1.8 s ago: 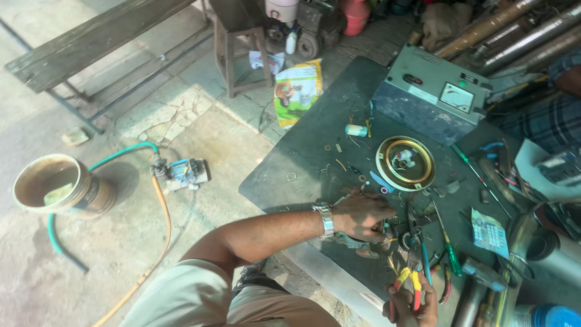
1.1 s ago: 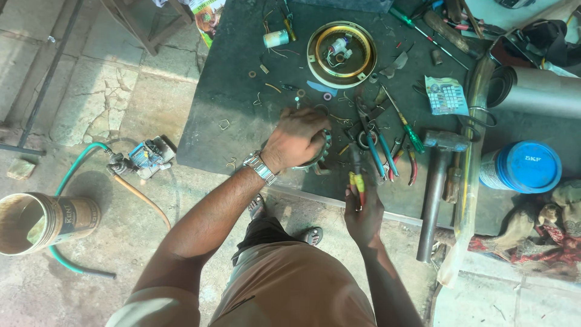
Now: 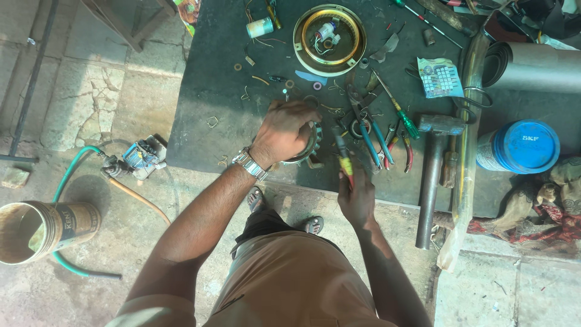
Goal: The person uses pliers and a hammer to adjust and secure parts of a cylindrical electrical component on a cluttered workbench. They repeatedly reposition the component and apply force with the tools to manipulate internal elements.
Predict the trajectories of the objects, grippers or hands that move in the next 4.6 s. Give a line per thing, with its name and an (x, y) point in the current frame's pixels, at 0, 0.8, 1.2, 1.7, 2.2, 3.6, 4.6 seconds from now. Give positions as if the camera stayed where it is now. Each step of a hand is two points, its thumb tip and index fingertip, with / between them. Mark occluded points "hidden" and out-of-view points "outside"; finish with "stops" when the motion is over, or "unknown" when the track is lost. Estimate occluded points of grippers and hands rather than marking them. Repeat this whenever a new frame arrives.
pliers with yellow and red handles: (345, 163) (340, 164) (337, 176) (343, 169) (345, 168) (347, 158) (384, 135)
left hand: (305, 128)/(316, 122) (305, 128)/(317, 122) (319, 142)/(315, 124) (318, 140)/(316, 125) (318, 141)/(314, 127) (316, 145)/(313, 127) (304, 145)/(296, 116)
right hand: (344, 176)/(353, 159) (339, 180)/(348, 158) (331, 193)/(342, 168) (343, 187)/(344, 164) (342, 185)/(343, 167) (341, 175)/(350, 146) (383, 149)/(390, 126)

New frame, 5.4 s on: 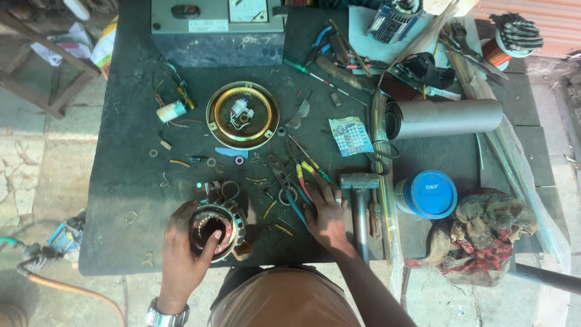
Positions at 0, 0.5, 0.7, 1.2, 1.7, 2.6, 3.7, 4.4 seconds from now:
left hand: (218, 232)/(196, 203) (200, 238)/(194, 202) (200, 238)/(193, 202) (197, 233)/(194, 203) (198, 226)/(195, 202) (199, 230)/(182, 200) (200, 233)/(191, 203) (197, 230)/(191, 202)
right hand: (305, 207)/(306, 183) (305, 207)/(305, 182) (304, 207)/(305, 183) (302, 203)/(304, 181) (287, 206)/(298, 181) (288, 206)/(297, 182) (289, 205)/(294, 186) (291, 207)/(296, 188)

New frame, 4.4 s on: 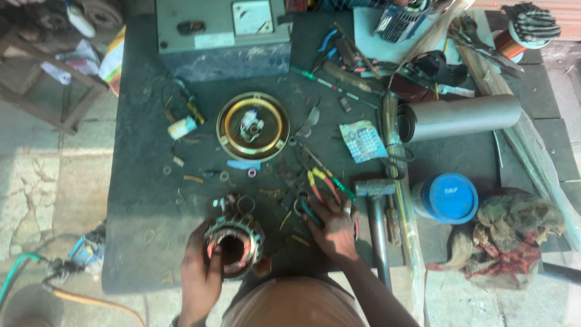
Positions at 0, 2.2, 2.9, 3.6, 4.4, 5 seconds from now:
pliers with yellow and red handles: (316, 175) (316, 175) (316, 175) (316, 175) (315, 184) (325, 190)
cylindrical motor stator housing: (234, 247) hidden (234, 253) (208, 262) (209, 267) (216, 273)
metal snips with teal handles: (299, 191) (299, 191) (297, 202) (296, 213) stops
right hand: (306, 219)/(310, 199) (306, 260)/(315, 247) (290, 237)/(290, 218) (248, 255)/(246, 244) (310, 198)/(317, 178) (326, 195)/(326, 185)

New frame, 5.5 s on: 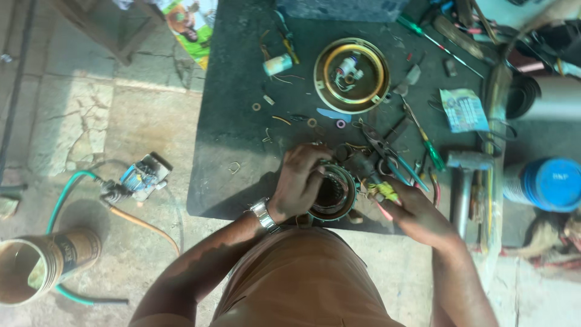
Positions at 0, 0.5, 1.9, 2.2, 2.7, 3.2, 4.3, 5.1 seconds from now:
pliers with yellow and red handles: (381, 190) (371, 209) (406, 197) (406, 200) (387, 211) (336, 211) (328, 209) (330, 204)
left hand: (317, 170)/(328, 158) (313, 164)/(321, 155) (323, 187)/(331, 180) (322, 188)/(328, 180) (318, 184)/(322, 179) (333, 155)/(341, 149) (326, 155)/(335, 150) (327, 156)/(330, 150)
right hand: (382, 199)/(377, 181) (372, 218)/(370, 211) (405, 208)/(396, 197) (406, 207)/(397, 189) (384, 223)/(377, 207) (343, 219)/(328, 212) (331, 218)/(321, 224) (322, 227)/(324, 228)

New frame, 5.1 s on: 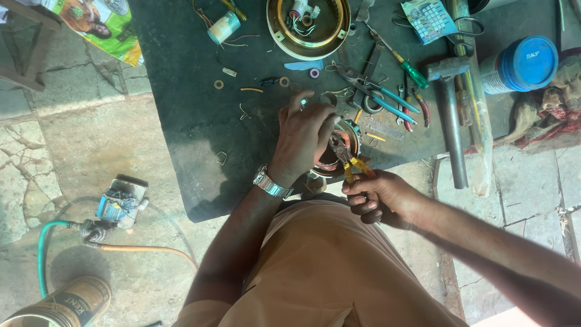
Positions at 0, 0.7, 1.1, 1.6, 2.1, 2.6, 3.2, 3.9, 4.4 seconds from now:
pliers with yellow and red handles: (353, 165) (410, 147) (403, 148) (426, 127) (347, 112) stops
cylindrical motor stator housing: (332, 150) (333, 152) (327, 153) (327, 153) (328, 153) (323, 150) (328, 140) (334, 138) (329, 140)
steel sledge hammer: (451, 104) (451, 104) (451, 104) (451, 104) (447, 86) (439, 96) (374, 169) (372, 169) (397, 180)
left hand: (333, 120)/(334, 113) (334, 117)/(338, 109) (372, 123)/(375, 108) (334, 106)/(329, 95) (324, 131)/(323, 108) (308, 128)/(303, 98) (329, 84)/(315, 97) (328, 90)/(306, 94) (323, 92)/(302, 98)
right hand: (350, 190)/(351, 190) (400, 156)/(391, 159) (395, 160)/(387, 161) (410, 143)/(414, 114) (422, 103)/(431, 88) (440, 114)/(444, 100) (388, 191)/(393, 173) (366, 188)/(381, 184) (386, 201)/(396, 191)

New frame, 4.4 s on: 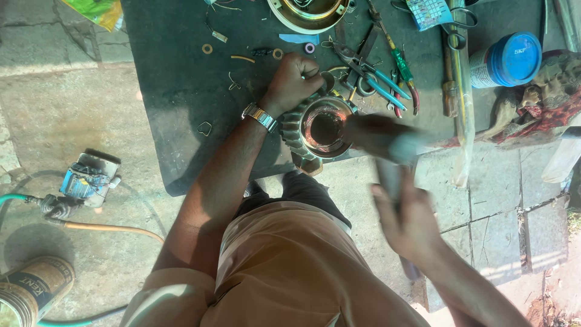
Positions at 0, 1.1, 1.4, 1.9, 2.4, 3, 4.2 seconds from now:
steel sledge hammer: (390, 168) (390, 168) (349, 159) (364, 166) (436, 179) (430, 150) (451, 174)
right hand: (380, 188)/(390, 179) (380, 193)/(382, 186) (341, 178)/(348, 180) (356, 186)/(366, 181) (403, 196)/(404, 175) (391, 187)/(394, 177) (409, 195)/(411, 178)

